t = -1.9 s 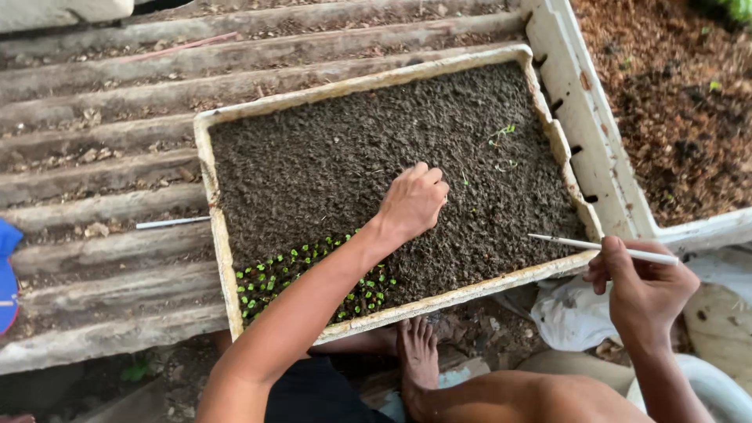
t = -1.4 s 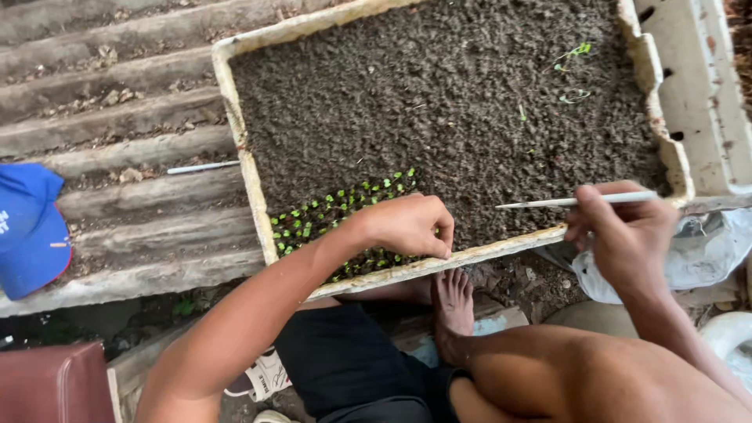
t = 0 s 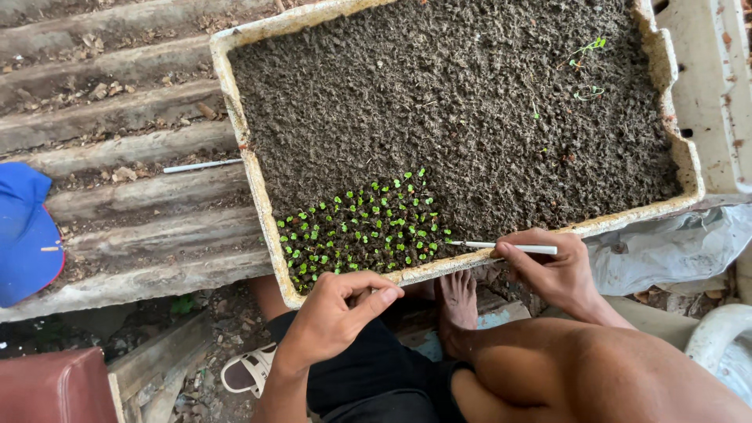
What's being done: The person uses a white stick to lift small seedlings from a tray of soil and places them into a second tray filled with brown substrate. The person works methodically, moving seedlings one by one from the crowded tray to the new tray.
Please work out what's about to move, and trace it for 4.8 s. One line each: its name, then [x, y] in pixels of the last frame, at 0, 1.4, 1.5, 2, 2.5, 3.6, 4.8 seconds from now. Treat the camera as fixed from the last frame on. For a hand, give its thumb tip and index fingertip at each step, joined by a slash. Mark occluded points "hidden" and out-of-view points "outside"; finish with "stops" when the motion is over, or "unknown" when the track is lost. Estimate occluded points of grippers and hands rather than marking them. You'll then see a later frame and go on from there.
white stick: [503, 246] [657, 199] [624, 206] [552, 221] [505, 244] stops
small green seedling: [592, 46] [594, 88] [551, 143] hidden hidden [446, 240] [448, 240]
left hand: [395, 292]/[402, 300] [606, 74]/[592, 85] [558, 135]/[547, 144] [451, 239]/[455, 238] [454, 240]/[456, 234] [437, 246]/[450, 233] [411, 261]/[414, 263]
right hand: [500, 249]/[498, 249] [672, 201]/[661, 194] [640, 202]/[631, 206] [563, 219]/[558, 217] [506, 242]/[501, 244] [508, 240]/[502, 244] [517, 240]/[510, 243]

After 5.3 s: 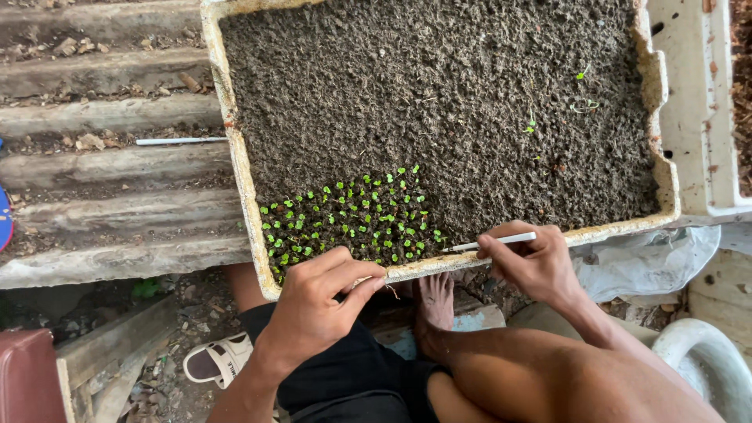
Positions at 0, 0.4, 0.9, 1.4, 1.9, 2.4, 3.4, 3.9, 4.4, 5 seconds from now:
white stick: [489, 242] [454, 272] [499, 245] [494, 254] [507, 170] [485, 161] [708, 199] [677, 198] [639, 175] [693, 205]
small green seedling: [580, 75] [580, 75] [580, 75] [580, 75] [580, 75] [580, 75] [571, 85] [566, 90] hidden hidden
left hand: [381, 278]/[384, 275] [388, 278]/[390, 274] [391, 278]/[391, 275] [406, 260]/[408, 259] [431, 161]/[430, 163] [432, 166]/[432, 168] [557, 76]/[566, 81] [565, 89]/[556, 95] outside [517, 109]/[516, 123]
right hand: [482, 242]/[479, 246] [450, 268]/[450, 273] [504, 241]/[500, 245] [492, 260]/[491, 254] [517, 163]/[512, 167] [489, 153]/[487, 161] [725, 189]/[711, 194] [702, 189]/[686, 195] [660, 164]/[648, 170] [714, 197]/[701, 197]

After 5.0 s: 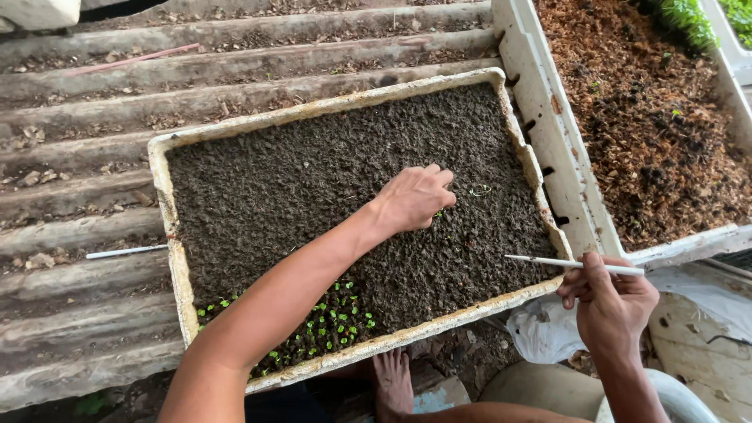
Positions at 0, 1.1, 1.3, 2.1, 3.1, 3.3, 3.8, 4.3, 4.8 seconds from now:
white stick: [575, 264] [568, 269] [561, 269] [503, 262] [375, 254] [376, 254] [406, 250] [388, 244] [466, 243]
small green seedling: [439, 211] [438, 213] [438, 213] hidden [347, 260] [346, 260] [342, 260] [338, 260] hidden
left hand: [429, 194]/[429, 206] [306, 75]/[326, 24] [396, 179]/[409, 198] [393, 244]/[396, 247] [339, 264]/[344, 262] [346, 262]/[353, 260] [362, 260]/[369, 261] [326, 265]/[336, 264] [402, 211]/[412, 221]
right hand: [587, 257]/[579, 258] [580, 264]/[574, 265] [576, 263]/[568, 267] [517, 252]/[509, 256] [363, 260]/[369, 260] [366, 254]/[377, 257] [413, 238]/[411, 248] [379, 238]/[385, 250] [468, 232]/[463, 245]

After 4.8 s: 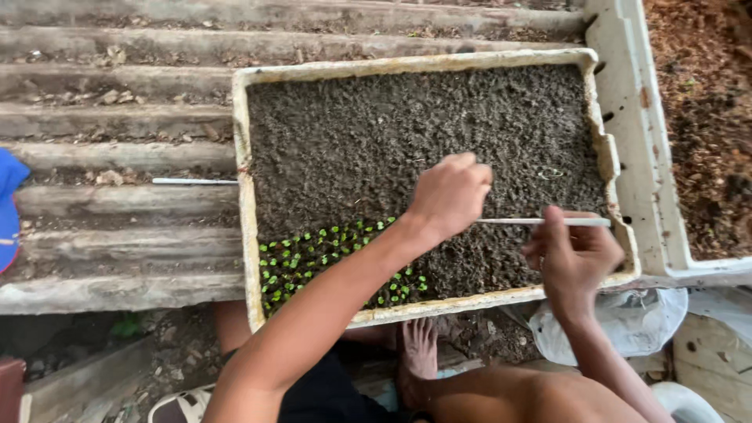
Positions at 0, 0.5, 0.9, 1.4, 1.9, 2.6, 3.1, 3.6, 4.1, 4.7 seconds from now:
white stick: [543, 221] [709, 286] [612, 254] [445, 231] [493, 228] [472, 248] [463, 230] [480, 235] [478, 264] [445, 240]
seedling with curled pale stem: [549, 174] [499, 189] [454, 203] [402, 244] [432, 232] [428, 231] hidden hidden hidden hidden
left hand: [472, 182]/[480, 194] [538, 171]/[544, 185] [452, 209]/[449, 214] [391, 244]/[394, 246] [422, 238]/[429, 243] [419, 235]/[424, 242] [389, 258]/[393, 262] [415, 254]/[418, 268] [385, 269]/[392, 268] [381, 301]/[386, 300]
right hand: [548, 209]/[539, 222] [726, 273]/[710, 285] [630, 241]/[619, 256] [431, 231]/[435, 239] [497, 217]/[493, 226] [473, 245]/[471, 246] [456, 223]/[459, 240] [483, 221]/[486, 232] [488, 260]/[483, 261] [432, 240]/[440, 249]

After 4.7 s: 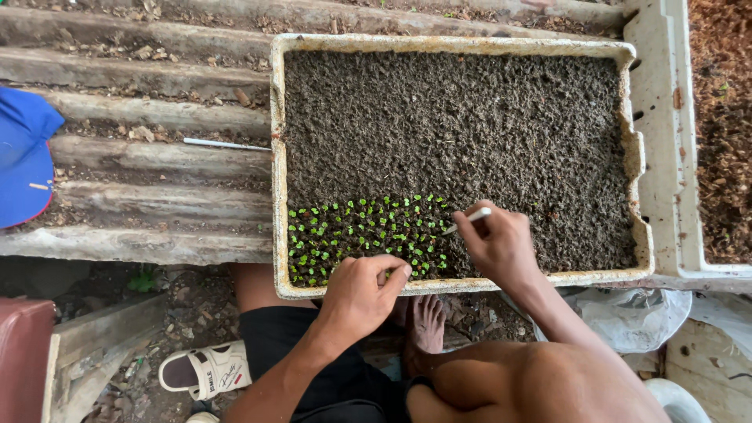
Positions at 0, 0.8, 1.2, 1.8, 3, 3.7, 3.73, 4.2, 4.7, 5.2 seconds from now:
white stick: [469, 220] [691, 249] [705, 285] [603, 259] [498, 244] [587, 232] [609, 233] [711, 278] [652, 271] [517, 254]
left hand: [406, 271]/[409, 271] [525, 240]/[489, 254] [517, 192]/[525, 207] [496, 236]/[497, 237] [432, 231]/[438, 236] [498, 239]/[476, 239] [502, 239]/[484, 237] [522, 212]/[525, 216] [502, 234]/[492, 231] [449, 248]/[446, 248]
right hand: [455, 219]/[462, 228] [708, 235]/[694, 246] [724, 274]/[712, 285] [618, 249]/[616, 262] [506, 238]/[503, 244] [596, 219]/[591, 233] [618, 221]/[613, 234] [730, 262]/[716, 275] [662, 256]/[656, 271] [525, 246]/[521, 253]

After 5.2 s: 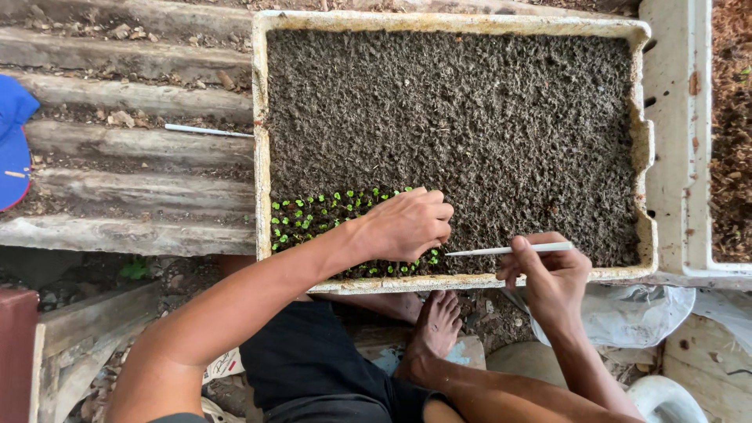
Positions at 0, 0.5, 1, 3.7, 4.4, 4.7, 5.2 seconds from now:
white stick: [510, 249] [497, 243] [735, 248] hidden hidden outside outside
left hand: [440, 241]/[437, 241] [443, 231]/[438, 235] [416, 271]/[402, 277] [220, 141]/[235, 152] outside outside outside
right hand: [519, 241]/[515, 247] [503, 235]/[501, 242] outside/[748, 242] outside outside outside outside

